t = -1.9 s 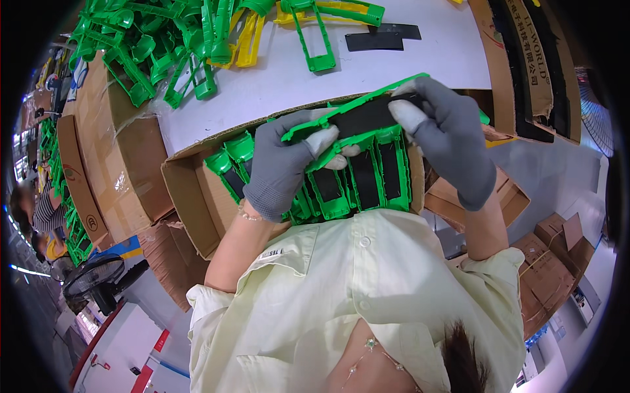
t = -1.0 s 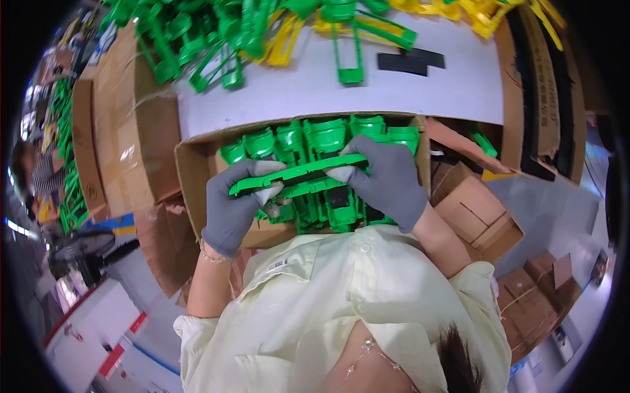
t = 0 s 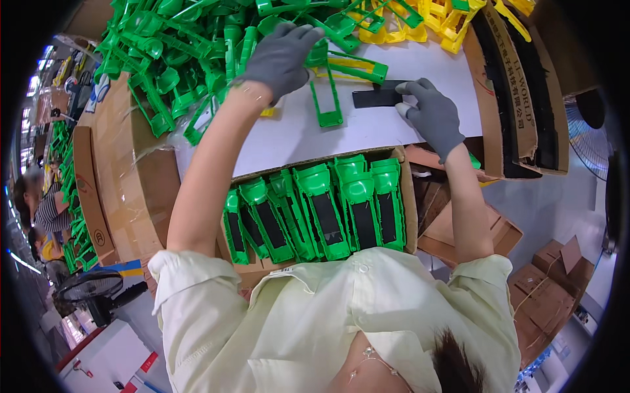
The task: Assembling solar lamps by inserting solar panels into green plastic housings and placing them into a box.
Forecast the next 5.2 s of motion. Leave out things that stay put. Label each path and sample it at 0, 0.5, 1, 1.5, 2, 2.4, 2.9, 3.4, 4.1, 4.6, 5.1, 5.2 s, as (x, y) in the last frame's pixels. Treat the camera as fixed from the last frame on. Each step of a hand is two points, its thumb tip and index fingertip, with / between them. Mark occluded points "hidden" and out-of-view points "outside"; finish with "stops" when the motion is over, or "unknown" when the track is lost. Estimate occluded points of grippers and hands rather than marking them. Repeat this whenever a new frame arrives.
green lamp housing: (323, 86) (284, 92) (332, 150) (339, 159) (347, 166) (345, 183) (221, 211) (242, 228) stops
black solar panel: (377, 98) (381, 103) (353, 152) (357, 159) (360, 164) (352, 184) (227, 206) (248, 230) stops
green lamp housing: (349, 64) (349, 64) (349, 64) (349, 64) (349, 64) (349, 64) (349, 64) (349, 64) (354, 52) (411, 113) (421, 135) (422, 135)
left hand: (305, 62)/(320, 32) (268, 92)/(267, 71) (295, 157)/(302, 145) (308, 162)/(317, 154) (320, 173)/(328, 162) (328, 188)/(331, 173) (195, 213)/(195, 203) (215, 166)/(210, 150) (306, 63)/(325, 37) (366, 156)/(366, 102) (369, 144)/(374, 112) (363, 138)/(370, 116)
right hand: (403, 104)/(402, 89) (399, 116)/(403, 100) (383, 149)/(380, 135) (387, 158)/(385, 145) (384, 160)/(384, 147) (383, 171)/(388, 150) (385, 150)/(382, 121) (394, 109)/(401, 93) (394, 115)/(403, 93) (426, 95)/(415, 86) (433, 116)/(426, 101) (433, 117)/(426, 102)

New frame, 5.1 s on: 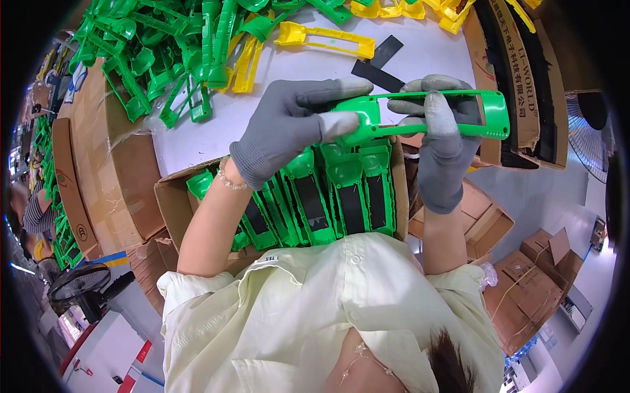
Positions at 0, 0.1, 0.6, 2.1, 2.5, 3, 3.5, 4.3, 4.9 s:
green lamp housing: (418, 114) (420, 114) (427, 117) (442, 136) hidden hidden hidden hidden hidden
black solar panel: (377, 77) (377, 77) (377, 77) (377, 77) (377, 77) (377, 77) (377, 79) (338, 140) (325, 166)
green lamp housing: hidden hidden hidden hidden hidden (264, 20) (189, 59) (320, 141) (320, 163)
left hand: (357, 122)/(363, 87) (350, 115)/(359, 91) (365, 148)/(372, 91) (257, 79)/(261, 52) (251, 33)/(247, 19) (269, 36)/(249, 25) (176, 72)/(175, 63) (283, 152)/(292, 140) (295, 174)/(298, 155)
right hand: (433, 94)/(424, 77) (432, 95)/(424, 78) (451, 94)/(435, 80) (463, 145)/(457, 114) (445, 125)/(449, 105) (471, 120)/(477, 109) (391, 86)/(404, 73) (364, 136)/(364, 127) (370, 144)/(387, 121)

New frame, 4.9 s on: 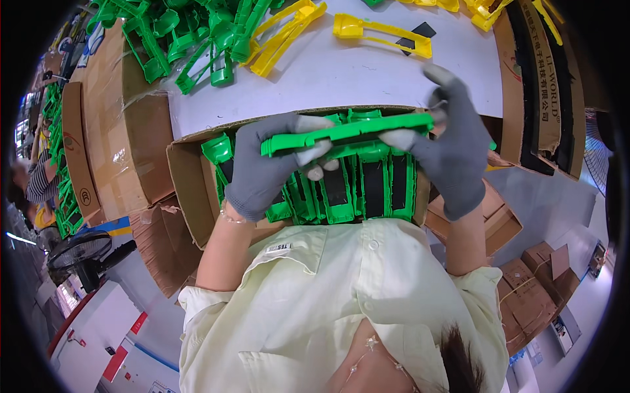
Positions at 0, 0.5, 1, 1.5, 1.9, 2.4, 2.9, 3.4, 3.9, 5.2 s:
black solar panel: (352, 139) (241, 182) stops
black solar panel: (415, 38) (415, 38) (411, 39) (415, 17) (425, 32) (427, 40) hidden hidden (415, 33) (389, 99)
green lamp housing: (346, 136) (234, 181) stops
green lamp housing: (200, 65) (200, 65) (200, 65) (200, 65) (200, 65) (200, 65) (200, 65) (200, 65) (210, 56) (182, 95)
yellow lamp housing: (382, 34) (382, 34) (382, 34) (382, 34) (400, 12) (406, 23) (474, 31) hidden hidden hidden
yellow lamp housing: (285, 36) (285, 36) (285, 36) (301, 16) (278, 8) (402, 47) (458, 40) hidden hidden hidden
left hand: (323, 142)/(326, 124) (208, 175)/(211, 164) (212, 100)/(205, 83) (288, 41)/(287, 16) (285, 7)/outside (378, 0)/(403, 19) (441, 17)/outside (309, 28)/(315, 17) (208, 65)/(199, 47) (162, 76)/(162, 65)
right hand: (401, 122)/(419, 102) (379, 160)/(379, 132) (436, 45)/(423, 28) (416, 36)/(418, 17) (411, 45)/(409, 30) (413, 59)/(412, 36) (469, 40)/(458, 22) unknown

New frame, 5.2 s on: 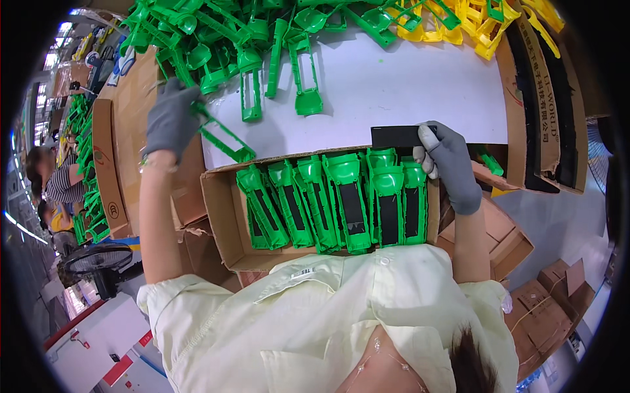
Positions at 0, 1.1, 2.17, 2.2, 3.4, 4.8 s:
black solar panel: (402, 137) (355, 159) (220, 209) (220, 209) hidden hidden
green lamp housing: (215, 128) (337, 162) (224, 212) (224, 211) (265, 216) (265, 216)
stack of black solar panels: hidden hidden (568, 158) (568, 158) (564, 163) (400, 84)
left hand: (195, 107)/(195, 97) (318, 171)/(318, 157) (197, 201)/(191, 188) (198, 199)/(192, 185) (200, 180)/(190, 155) (277, 138)/(271, 113)
right hand: (422, 125)/(415, 137) (365, 163)/(390, 135) (571, 170)/(577, 160) (569, 171)/(575, 163) (562, 179)/(565, 159) (395, 96)/(396, 68)

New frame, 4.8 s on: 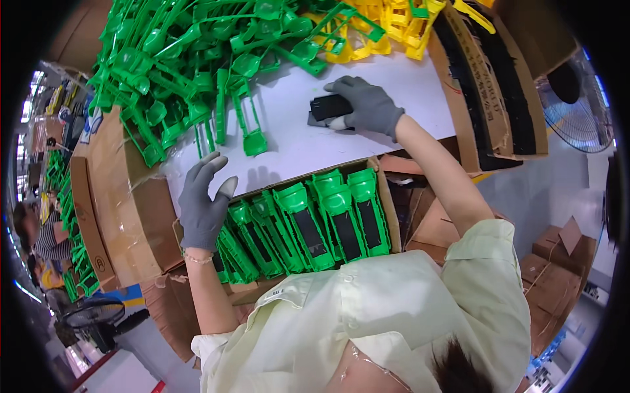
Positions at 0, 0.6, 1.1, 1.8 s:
black solar panel: hidden (337, 98) (332, 145) (319, 170)
green lamp housing: (248, 118) (249, 114) (252, 146) (306, 171)
left hand: (232, 180)/(223, 158) (256, 143)/(242, 146) (231, 170)/(228, 154) (284, 186)/(287, 171)
right hand: (336, 120)/(333, 93) (357, 106)/(360, 97) (355, 134)/(352, 130) (334, 158)/(336, 150)

